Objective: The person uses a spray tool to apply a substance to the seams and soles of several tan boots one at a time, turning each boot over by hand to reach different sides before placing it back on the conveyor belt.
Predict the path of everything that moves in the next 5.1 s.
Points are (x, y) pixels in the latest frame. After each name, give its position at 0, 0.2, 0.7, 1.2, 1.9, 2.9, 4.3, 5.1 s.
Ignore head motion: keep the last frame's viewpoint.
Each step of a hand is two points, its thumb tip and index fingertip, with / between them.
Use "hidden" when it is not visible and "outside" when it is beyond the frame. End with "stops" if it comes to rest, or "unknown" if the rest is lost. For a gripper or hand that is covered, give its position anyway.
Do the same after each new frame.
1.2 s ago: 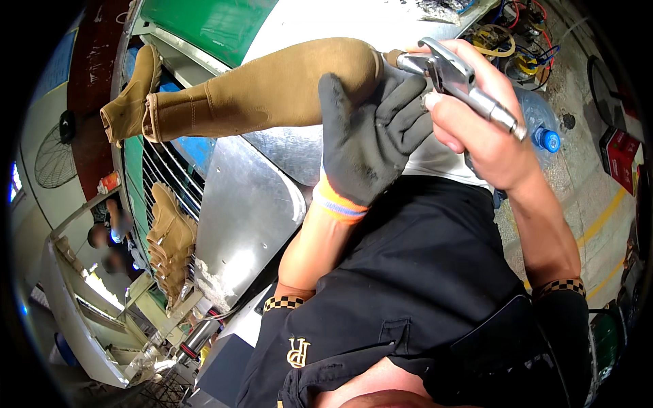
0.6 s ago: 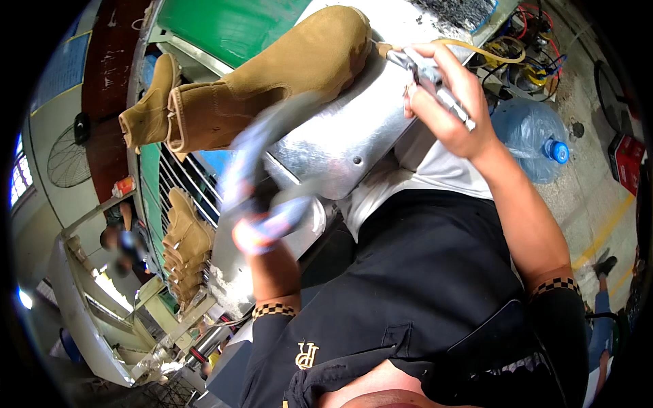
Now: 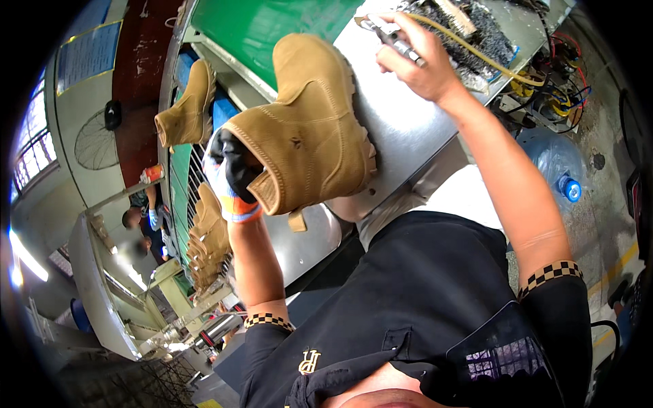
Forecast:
metal spray tool with brush tip: (393, 41) (397, 36) (405, 29) (410, 17) (413, 23) (223, 231) (340, 192) (317, 203)
tan suede boot: (306, 133) (266, 89) (276, 25) hidden hidden hidden hidden hidden
tan suede boot: (212, 219) (212, 219) (212, 219) (219, 219) (267, 239) (237, 247) (258, 209) (266, 214)
left hand: (229, 138)/(239, 121) (208, 68)/(209, 55) (235, 77)/(224, 68) (199, 218)/(194, 224) (283, 249)/(236, 249) (179, 228)/(153, 198) (180, 209)/(193, 182) (251, 261)/(263, 246)
right hand: (380, 45)/(370, 19) (381, 45)/(377, 18) (393, 36)/(382, 14) (398, 23)/(385, 7) (398, 34)/(389, 19) (223, 247)/(179, 224) (335, 205)/(323, 185) (311, 213)/(300, 187)

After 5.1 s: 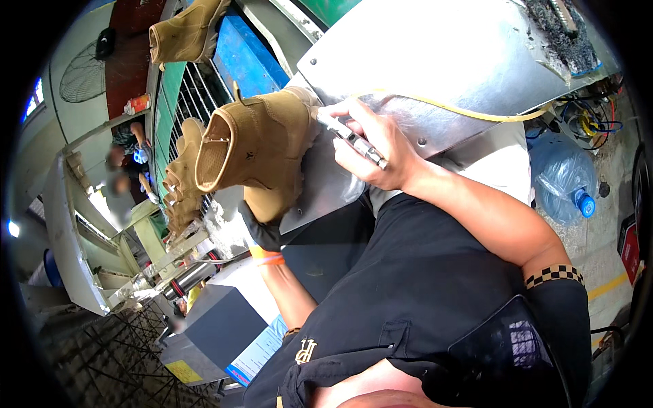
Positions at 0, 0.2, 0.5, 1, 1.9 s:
metal spray tool with brush tip: (350, 138) (354, 140) (362, 152) (390, 161) (461, 143)
tan suede boot: (263, 148) (274, 155) (283, 141) (291, 132) (298, 132)
left hand: (238, 203)/(253, 186) (261, 217)/(278, 203) (294, 215)/(328, 200) (312, 193)/(360, 177) (344, 151)/(432, 152)
right hand: (340, 149)/(330, 113) (344, 152)/(334, 115) (355, 160)/(338, 125) (383, 170)/(366, 139) (441, 165)/(422, 139)

